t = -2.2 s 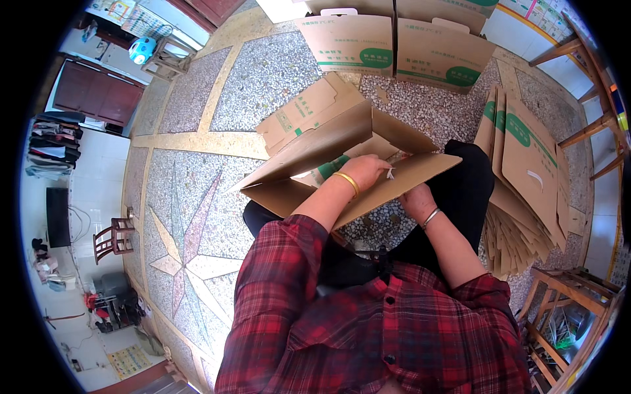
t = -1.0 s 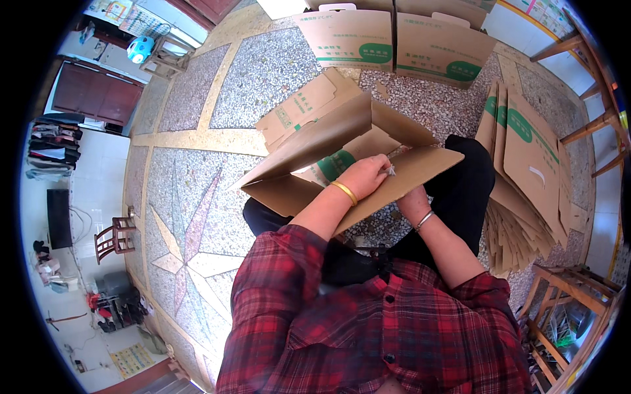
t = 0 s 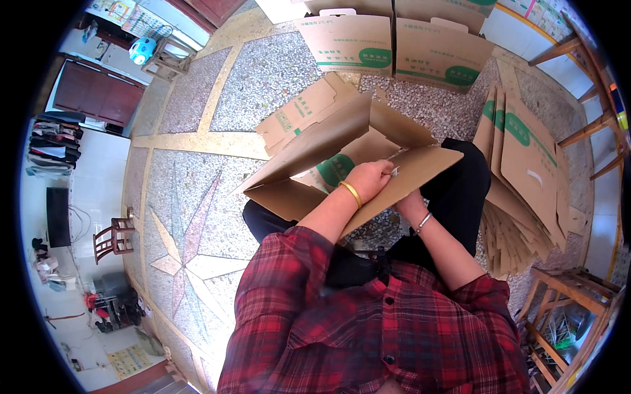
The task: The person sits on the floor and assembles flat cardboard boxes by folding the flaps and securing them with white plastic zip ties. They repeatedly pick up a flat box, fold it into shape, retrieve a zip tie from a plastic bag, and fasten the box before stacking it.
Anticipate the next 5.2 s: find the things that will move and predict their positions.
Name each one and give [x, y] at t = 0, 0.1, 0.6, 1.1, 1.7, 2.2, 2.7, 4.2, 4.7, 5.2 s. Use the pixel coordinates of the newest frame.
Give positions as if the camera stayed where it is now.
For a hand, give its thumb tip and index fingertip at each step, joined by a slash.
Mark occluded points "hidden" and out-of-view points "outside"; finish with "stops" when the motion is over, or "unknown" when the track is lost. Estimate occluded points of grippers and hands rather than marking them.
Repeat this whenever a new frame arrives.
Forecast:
brown cardboard box with green print: [347, 161] [347, 161] [352, 165] [348, 165] [330, 147] [339, 138] [342, 139] [351, 153] stops
white plastic handle strip: [394, 172] [395, 174] [394, 180] [384, 215] [373, 171] [378, 161] [386, 160] [389, 177] [387, 175] [389, 172]
left hand: [389, 174]/[391, 170] [388, 177]/[388, 176] [384, 182]/[384, 179] [356, 195]/[364, 191] [347, 183]/[353, 177] [351, 175]/[355, 172] [357, 171]/[359, 169] [365, 184]/[366, 180] stops
right hand: [389, 185]/[388, 176] [385, 194]/[385, 186] [393, 206]/[394, 195] [388, 229]/[384, 222] [369, 184]/[369, 177] [363, 177]/[369, 174] [367, 177]/[373, 176] [373, 188]/[377, 182] [381, 191]/[381, 183] [379, 193]/[380, 184]

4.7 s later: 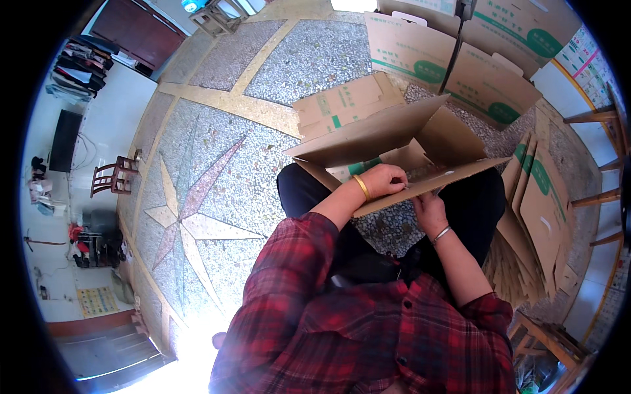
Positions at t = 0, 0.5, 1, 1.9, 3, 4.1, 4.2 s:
brown cardboard box with green print: [396, 155] [396, 156] [399, 161] [395, 162] [399, 161] [411, 171] [412, 171]
white plastic handle strip: [422, 183] [425, 181] [426, 183] [423, 186] [428, 185] [440, 196] [441, 196]
left hand: [402, 187]/[403, 184] [402, 190]/[402, 186] [402, 189]/[401, 186] [398, 191]/[400, 189] [406, 191]/[409, 186] [414, 216]/[419, 205] [414, 215]/[419, 205]
right hand: [412, 197]/[415, 189] [410, 198]/[413, 189] [409, 203]/[409, 193] [408, 206]/[407, 196] [414, 198]/[415, 191] [442, 218]/[444, 211] [442, 218]/[444, 211]

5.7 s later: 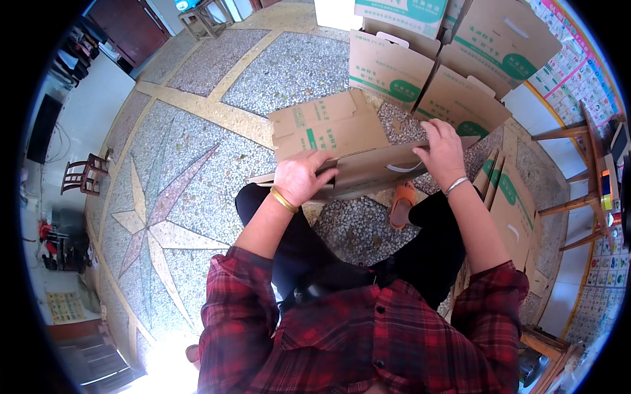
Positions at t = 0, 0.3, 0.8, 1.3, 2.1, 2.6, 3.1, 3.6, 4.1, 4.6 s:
brown cardboard box with green print: [370, 169] [357, 176] [454, 94] [564, 192] [514, 229] [519, 219] [512, 206] stops
white plastic handle strip: [402, 168] [443, 165] [503, 160] [558, 206] [516, 217] [520, 229] [517, 226] stops
brown cardboard box with green print: [327, 126] [327, 126] [327, 126] [327, 126] [327, 126] [327, 126] [327, 126] [327, 126] [327, 126] [326, 98]
left hand: [334, 171]/[329, 159] [326, 174]/[320, 170] [314, 151]/[319, 131] [330, 161]/[340, 158] [325, 177]/[331, 174] [325, 180]/[330, 180] [319, 160]/[324, 159] [301, 158]/[305, 158] [307, 160]/[313, 162] [309, 158]/[315, 159]
right hand: [417, 149]/[424, 132] [380, 174]/[384, 168] [527, 143]/[528, 143] [572, 252]/[571, 245] [513, 246]/[513, 242] [518, 266]/[516, 264] [518, 199]/[516, 205] [391, 164]/[386, 167] [377, 186]/[375, 197] [376, 182]/[372, 189]

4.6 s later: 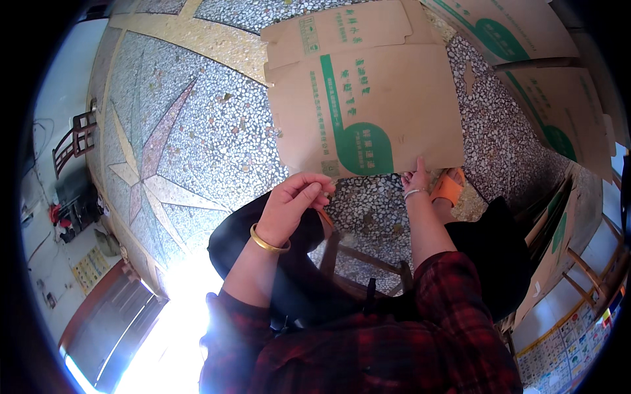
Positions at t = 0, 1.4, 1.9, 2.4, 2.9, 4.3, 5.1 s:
brown cardboard box with green print: [363, 94] [475, 136] [505, 140] [511, 99] [502, 96] [496, 107] [384, 160]
left hand: [315, 185]/[326, 182] [217, 233]/[245, 201] [262, 230]/[248, 183] [288, 199]/[297, 181] [293, 191]/[301, 178] [303, 185]/[298, 170] [308, 193]/[296, 169]
right hand: [419, 156]/[411, 162] [526, 295]/[540, 271] [525, 318]/[546, 288] [517, 328]/[536, 301] [517, 325]/[535, 301] [523, 316]/[540, 291] [479, 302]/[483, 288]

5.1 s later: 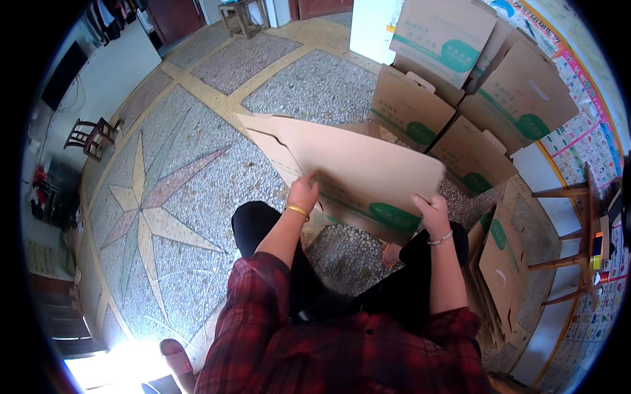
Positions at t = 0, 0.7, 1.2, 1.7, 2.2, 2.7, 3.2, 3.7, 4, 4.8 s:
brown cardboard box with green print: [355, 177] [357, 170] [342, 179] [350, 168] [353, 162] [357, 161] [341, 150] [346, 149] [349, 151] [344, 154]
left hand: [318, 184]/[313, 175] [304, 173]/[290, 158] [293, 162]/[273, 146] [300, 143]/[291, 145] [291, 130]/[290, 136] [279, 141]/[287, 138] [285, 135]/[290, 137] [287, 138]/[292, 140] [294, 146]/[297, 140] [306, 138]/[314, 141]
right hand: [417, 198]/[415, 192] [424, 192]/[421, 184] [422, 204]/[420, 193] [432, 179]/[432, 171] [442, 143]/[433, 144] [442, 139]/[434, 140] [403, 161]/[404, 149] [384, 160]/[385, 144] [384, 160]/[389, 144] [361, 178]/[366, 158]

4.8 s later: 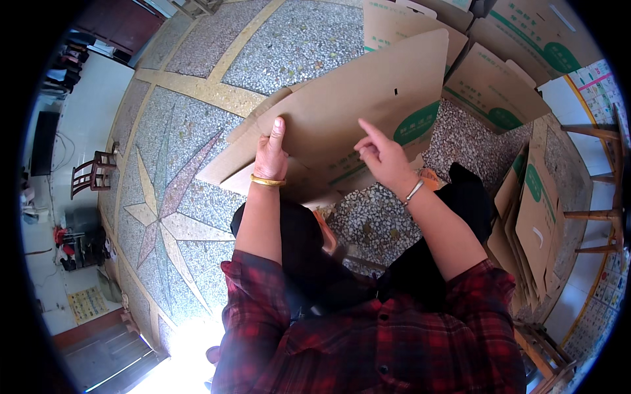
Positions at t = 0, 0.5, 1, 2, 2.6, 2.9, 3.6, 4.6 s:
brown cardboard box with green print: [335, 123] [335, 126] [340, 129] [339, 137] [321, 199] [309, 173] [319, 170] [326, 152]
left hand: [278, 120]/[293, 115] [286, 128]/[296, 118] [297, 132]/[305, 121] [330, 163]/[337, 148] [295, 223]/[295, 193] [232, 218]/[234, 206] [309, 266]/[313, 265] [288, 259]/[287, 259]
right hand: [364, 149]/[365, 121] [350, 157]/[354, 128] [353, 149]/[356, 126] [418, 146]/[418, 131] [397, 200]/[396, 190] [399, 192]/[385, 168] [397, 179]/[397, 163] [409, 166]/[410, 153]

